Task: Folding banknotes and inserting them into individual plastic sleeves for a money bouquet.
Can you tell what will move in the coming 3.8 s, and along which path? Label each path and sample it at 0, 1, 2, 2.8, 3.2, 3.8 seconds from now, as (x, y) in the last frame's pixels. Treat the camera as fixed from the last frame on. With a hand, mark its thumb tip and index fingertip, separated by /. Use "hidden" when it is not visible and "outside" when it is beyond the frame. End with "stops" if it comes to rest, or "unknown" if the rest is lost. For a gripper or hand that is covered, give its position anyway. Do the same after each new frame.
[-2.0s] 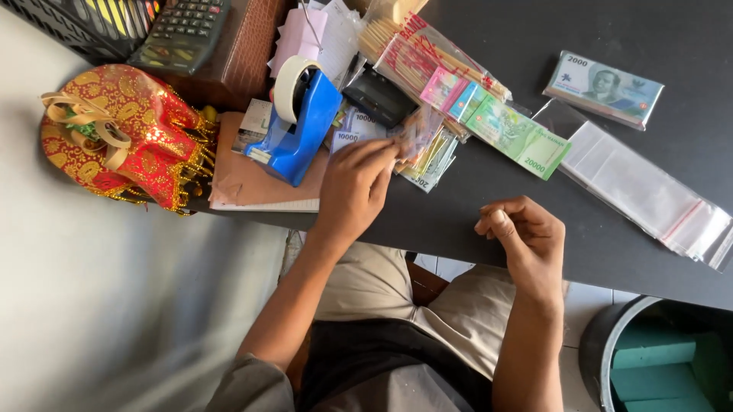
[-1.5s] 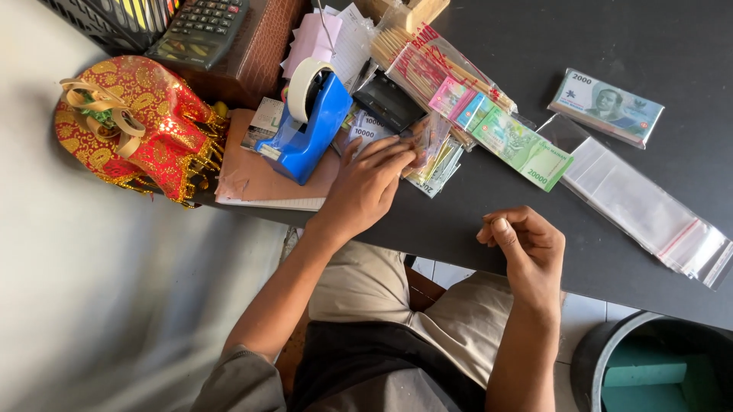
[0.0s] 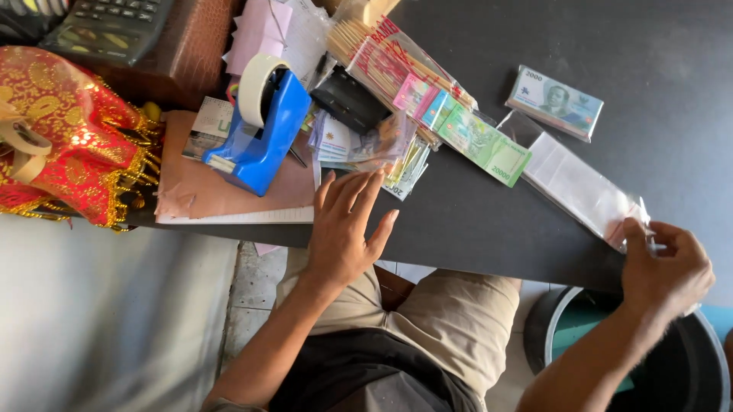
clear plastic sleeve: (584, 189) (689, 228) (466, 241) (453, 229) (453, 233) (451, 236)
green 20000 banknote: (484, 145) (484, 145) (484, 145) (484, 145) (492, 147) (563, 147)
left hand: (393, 209)/(383, 173) (405, 208)/(393, 178) (446, 246)/(449, 219) (437, 225)/(444, 205) (438, 230)/(446, 211) (436, 232)/(444, 212)
right hand: (632, 222)/(649, 226) (715, 241)/(721, 240) (450, 238)/(477, 193) (510, 158)/(528, 139) (527, 148)/(533, 146) (585, 168)/(593, 179)

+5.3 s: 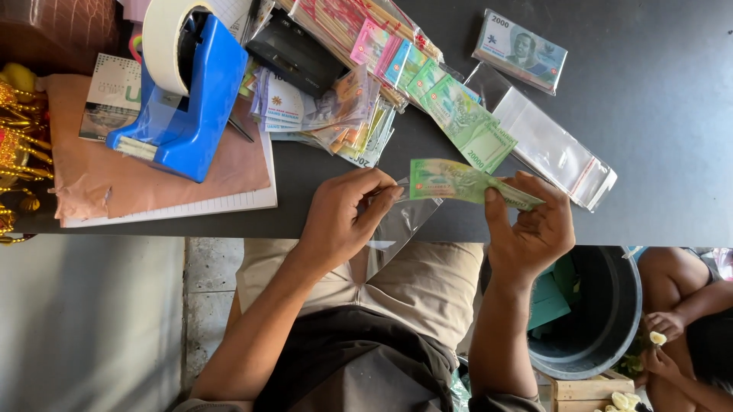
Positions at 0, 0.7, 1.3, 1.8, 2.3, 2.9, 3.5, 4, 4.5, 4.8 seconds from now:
clear plastic sleeve: (396, 229) (387, 234) (388, 240) (384, 236) (376, 240) stops
green 20000 banknote: (467, 183) (451, 202) (449, 204) (433, 208) (419, 205) (406, 207) (407, 200) (403, 199) (400, 191) (390, 197)
left hand: (398, 191)/(399, 203) (401, 201)/(405, 205) (402, 207)/(407, 207) (393, 204)/(403, 206) (388, 196)/(393, 211) (385, 195)/(389, 210) (402, 218)/(403, 190) (374, 179)/(381, 207) (371, 180)/(374, 209) (367, 178)/(379, 201)
right hand: (492, 190)/(525, 175) (474, 192)/(487, 173) (468, 188)/(477, 166) (446, 192)/(452, 167) (432, 192)/(433, 161) (426, 184)/(425, 159) (417, 179)/(427, 146) (434, 182)/(458, 149) (416, 182)/(441, 153) (412, 183)/(430, 153)

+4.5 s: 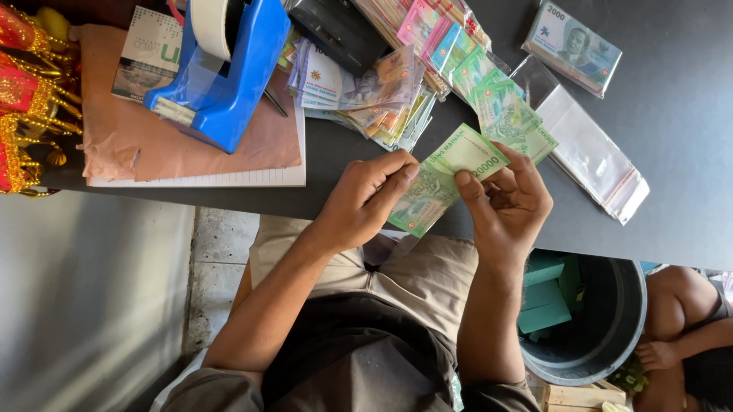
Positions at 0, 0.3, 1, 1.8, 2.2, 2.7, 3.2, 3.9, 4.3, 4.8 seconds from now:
green 20000 banknote: (444, 181) (434, 185) (429, 189) (427, 207) (429, 209) (426, 213) (422, 215) (412, 224) (404, 229) (411, 232)
left hand: (413, 166)/(411, 197) (409, 164)/(417, 189) (431, 185)/(432, 170) (427, 194)/(427, 176) (423, 190)/(426, 179) (430, 192)/(429, 162) (428, 190)/(430, 170) (426, 188)/(428, 169) (441, 211)/(441, 173) (439, 217)/(447, 192)
right hand: (455, 173)/(485, 145) (452, 173)/(474, 144) (442, 179)/(460, 172) (448, 187)/(471, 153) (449, 187)/(475, 156) (442, 188)/(468, 157) (444, 187)/(467, 158) (438, 192)/(459, 160) (443, 222)/(444, 170) (462, 201)/(469, 164)

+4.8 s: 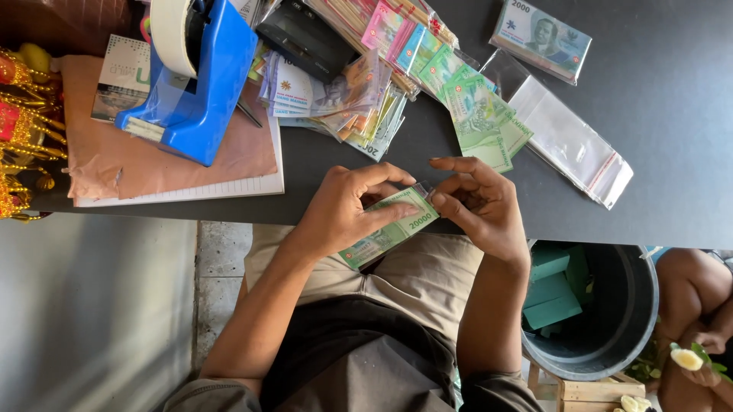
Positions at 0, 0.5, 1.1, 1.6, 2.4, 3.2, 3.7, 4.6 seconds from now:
clear plastic sleeve: (386, 230) (386, 232) (388, 234) (412, 186) (372, 162) (384, 160) (386, 158) (385, 169)
green 20000 banknote: (386, 230) (386, 232) (388, 234) (417, 186) (374, 161) (383, 157) (385, 156) (384, 167)
left hand: (410, 212)/(416, 188) (413, 218)/(423, 182) (414, 223)/(430, 169) (379, 212)/(308, 141) (380, 162)/(358, 136) (394, 174)/(387, 153) (393, 177)/(383, 154) (410, 188)/(399, 164)
right hand: (436, 196)/(440, 160) (427, 210)/(435, 167) (416, 215)/(426, 155) (468, 179)/(480, 147) (411, 182)/(430, 155) (426, 180)/(436, 172) (422, 185)/(440, 167) (425, 186)/(442, 176)

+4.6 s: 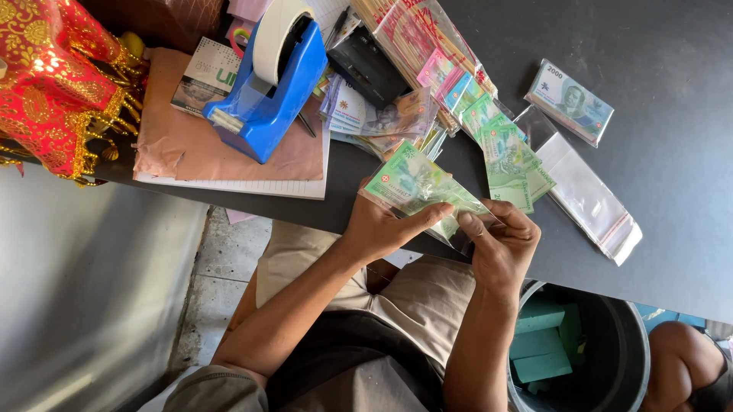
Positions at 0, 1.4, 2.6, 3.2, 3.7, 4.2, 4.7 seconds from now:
clear plastic sleeve: (426, 193) (437, 274) (414, 248) (417, 245) (420, 246) (419, 249) (427, 238)
green 20000 banknote: (426, 191) (430, 276) (412, 250) (414, 248) (417, 248) (416, 251) (421, 244)
left hand: (454, 212)/(446, 190) (441, 211)/(454, 174) (452, 226)/(466, 198) (450, 214)/(460, 186) (452, 220)/(465, 195) (457, 216)/(463, 194) (448, 196)/(447, 174)
right hand: (457, 215)/(473, 209) (481, 263)/(495, 237) (468, 215)/(459, 221) (466, 216)/(464, 218) (470, 209)/(462, 216) (475, 217)/(473, 217) (570, 290)/(574, 298)

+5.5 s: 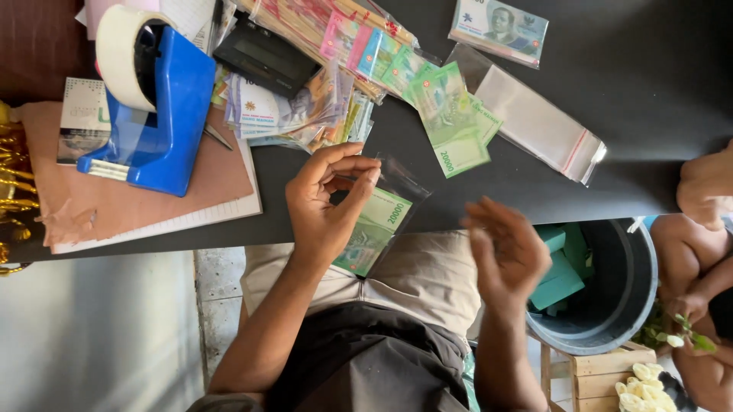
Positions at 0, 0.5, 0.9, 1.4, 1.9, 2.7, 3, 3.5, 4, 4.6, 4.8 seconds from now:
clear plastic sleeve: (376, 224) (383, 225) (387, 217) (390, 222) (390, 225) (390, 231) (391, 229) (391, 232) (389, 230) (391, 231) (389, 226)
green 20000 banknote: (372, 231) (382, 227) (386, 218) (389, 223) (389, 226) (389, 231) (389, 229) (390, 232) (388, 230) (390, 232) (387, 226)
left hand: (376, 174)/(364, 147) (383, 178)/(374, 144) (388, 182)/(383, 155) (375, 188)/(392, 175) (369, 196)/(388, 181) (368, 203)/(390, 192) (366, 207)/(389, 196) (359, 208)/(383, 200) (380, 210)/(386, 197) (379, 206)/(387, 194) (376, 203)/(387, 191)
right hand: (470, 230)/(483, 203) (414, 180)/(417, 168) (407, 188)/(415, 175) (412, 189)/(409, 178) (412, 198)/(411, 188) (415, 204)/(411, 201) (417, 206)/(412, 204) (419, 203)/(414, 204) stops

